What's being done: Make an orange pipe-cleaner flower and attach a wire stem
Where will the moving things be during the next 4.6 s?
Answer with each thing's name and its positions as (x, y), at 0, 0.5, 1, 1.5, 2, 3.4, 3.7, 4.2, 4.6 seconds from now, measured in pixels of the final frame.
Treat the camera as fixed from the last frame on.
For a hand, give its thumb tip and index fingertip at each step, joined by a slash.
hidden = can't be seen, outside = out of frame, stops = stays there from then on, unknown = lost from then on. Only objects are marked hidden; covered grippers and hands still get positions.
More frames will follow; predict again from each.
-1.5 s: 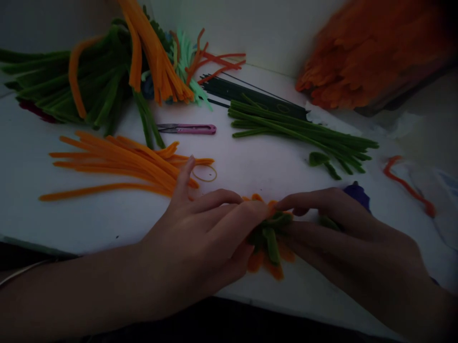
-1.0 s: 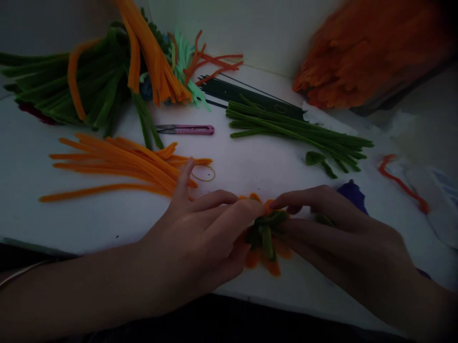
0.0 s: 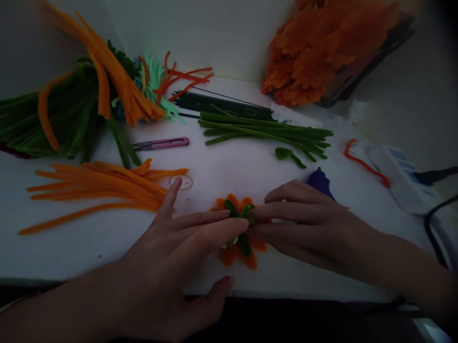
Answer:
blue hot glue gun: (322, 185) (322, 185) (322, 185) (322, 185) (322, 185) (361, 211) (374, 225) stops
left hand: (217, 273)/(244, 227) (224, 271)/(248, 226) (224, 271)/(247, 222) (212, 251)/(226, 217) (214, 231)/(224, 219) (208, 234)/(211, 225) (204, 226)/(213, 220) (209, 236)/(216, 218) (210, 237)/(218, 220)
right hand: (267, 234)/(252, 235) (268, 233)/(251, 234) (264, 232)/(249, 232) (267, 233)/(248, 228) (328, 205)/(319, 196) (342, 213)/(346, 201) (358, 164)/(352, 165) (258, 119)/(262, 113) (268, 114)/(269, 108)

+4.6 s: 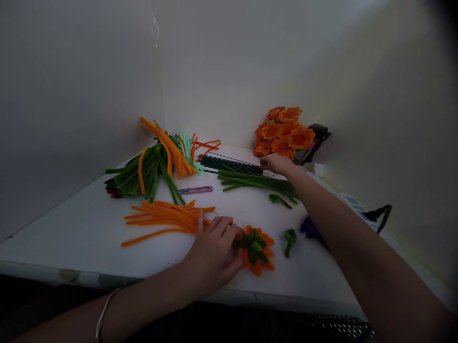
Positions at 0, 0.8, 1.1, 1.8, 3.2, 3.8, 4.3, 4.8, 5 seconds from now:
thin dark green wire stem: hidden (313, 96) (265, 198) (235, 214) stops
left hand: (237, 251)/(241, 240) (238, 238)/(244, 238) (258, 236)/(261, 236) (252, 246)/(258, 238) (249, 244)/(252, 246) (253, 244)/(253, 252) (246, 246)/(253, 251) (244, 246)/(251, 251) (244, 243)/(250, 248)
right hand: (260, 171)/(261, 167) (311, 170)/(307, 166) (287, 214)/(281, 215) (256, 259)/(261, 237) (260, 246)/(266, 246) (260, 247)/(259, 242) (262, 245)/(260, 241) (265, 243)/(267, 246) (266, 243)/(267, 246)

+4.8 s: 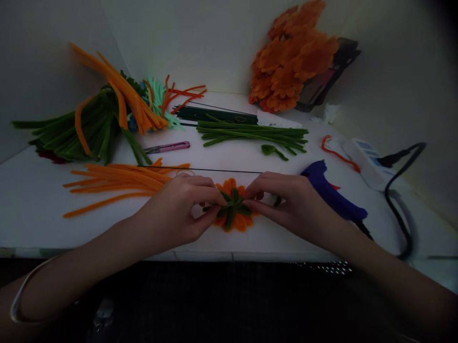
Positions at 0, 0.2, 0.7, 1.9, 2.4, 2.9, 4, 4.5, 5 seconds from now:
left hand: (219, 207)/(227, 211) (218, 202)/(227, 208) (218, 204)/(223, 211) (231, 212)/(227, 207) (231, 220)/(227, 203) (230, 213)/(228, 200) (226, 204)/(221, 208) (233, 213)/(221, 210) (233, 216)/(221, 211)
right hand: (247, 201)/(249, 204) (248, 201)/(249, 204) (248, 201)/(248, 204) (246, 204)/(241, 201) (242, 202)/(237, 202) (228, 203)/(229, 204) (242, 203)/(239, 201) (245, 201)/(239, 203) (247, 203)/(239, 203)

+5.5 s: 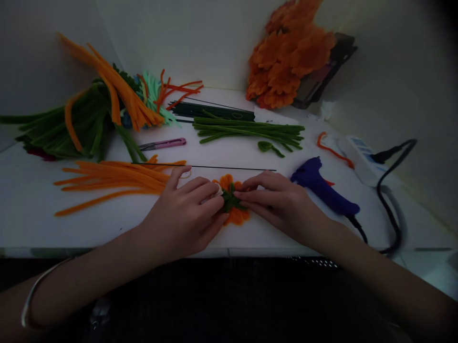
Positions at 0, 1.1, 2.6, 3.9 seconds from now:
left hand: (225, 209)/(216, 209) (219, 201)/(222, 200) (217, 198)/(218, 202) (225, 204)/(227, 201)
right hand: (244, 201)/(235, 199) (230, 219)/(238, 215) (239, 221)/(231, 214) (252, 209)/(243, 208)

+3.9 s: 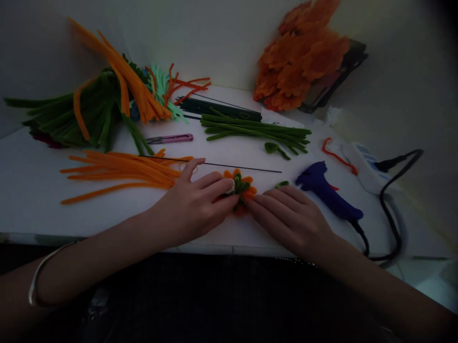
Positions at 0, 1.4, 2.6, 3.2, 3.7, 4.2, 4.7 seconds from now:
orange pipe-cleaner flower with green sepals: (240, 191) (236, 190) (234, 189) (234, 192) (230, 202) (233, 202) (236, 202)
left hand: (232, 202)/(234, 199) (227, 203)/(235, 199) (225, 203)/(235, 194) (217, 196)/(227, 199) (223, 198)/(222, 202) (225, 198)/(221, 202) (227, 204)/(221, 204)
right hand: (260, 209)/(250, 207) (241, 194)/(254, 213) (245, 195)/(249, 197) (286, 192)/(282, 196) (245, 202)/(233, 193) (246, 200)/(242, 204) (266, 198)/(259, 192)

